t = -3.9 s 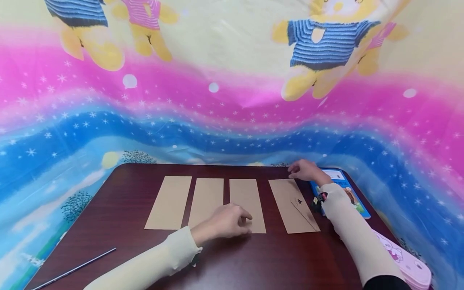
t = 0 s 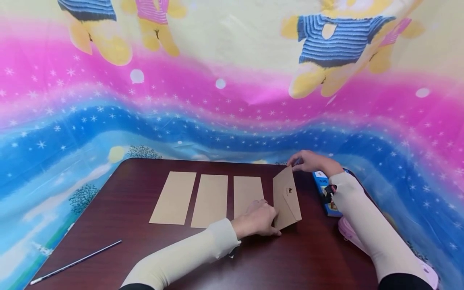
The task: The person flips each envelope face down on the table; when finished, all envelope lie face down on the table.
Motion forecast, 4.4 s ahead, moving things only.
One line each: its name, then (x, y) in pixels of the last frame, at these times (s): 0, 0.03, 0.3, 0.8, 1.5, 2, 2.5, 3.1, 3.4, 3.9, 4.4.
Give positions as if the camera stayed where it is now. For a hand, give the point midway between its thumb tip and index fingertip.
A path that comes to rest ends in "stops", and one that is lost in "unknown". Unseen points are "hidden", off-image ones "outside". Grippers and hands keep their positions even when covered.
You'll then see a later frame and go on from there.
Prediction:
brown paper envelope: (286, 197) (286, 197) (284, 196) (283, 195) (283, 196) (283, 196) (283, 195) (282, 192) (286, 188) (290, 186) hidden
left hand: (278, 230) (279, 229) (281, 225) (283, 224) (290, 209) (289, 210) (291, 211) (289, 208) (286, 204) (285, 209) unknown
right hand: (292, 168) (292, 168) (291, 167) (290, 166) (290, 167) (289, 173) (288, 179) (291, 179) (296, 169) (299, 159) unknown

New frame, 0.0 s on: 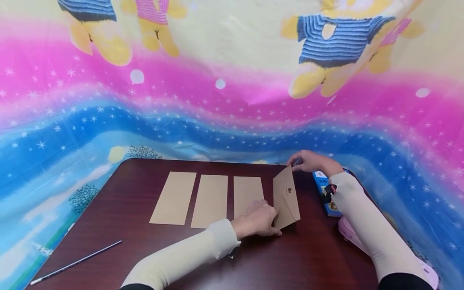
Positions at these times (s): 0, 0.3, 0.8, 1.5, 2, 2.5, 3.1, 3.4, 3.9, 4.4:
brown paper envelope: (286, 197) (284, 197) (283, 195) (283, 196) (283, 196) (283, 195) (282, 193) (286, 188) (290, 186) hidden
left hand: (279, 230) (281, 225) (283, 224) (290, 209) (289, 210) (291, 211) (289, 208) (286, 205) (285, 209) unknown
right hand: (292, 168) (291, 167) (290, 167) (290, 167) (289, 173) (288, 179) (291, 179) (296, 169) (299, 159) unknown

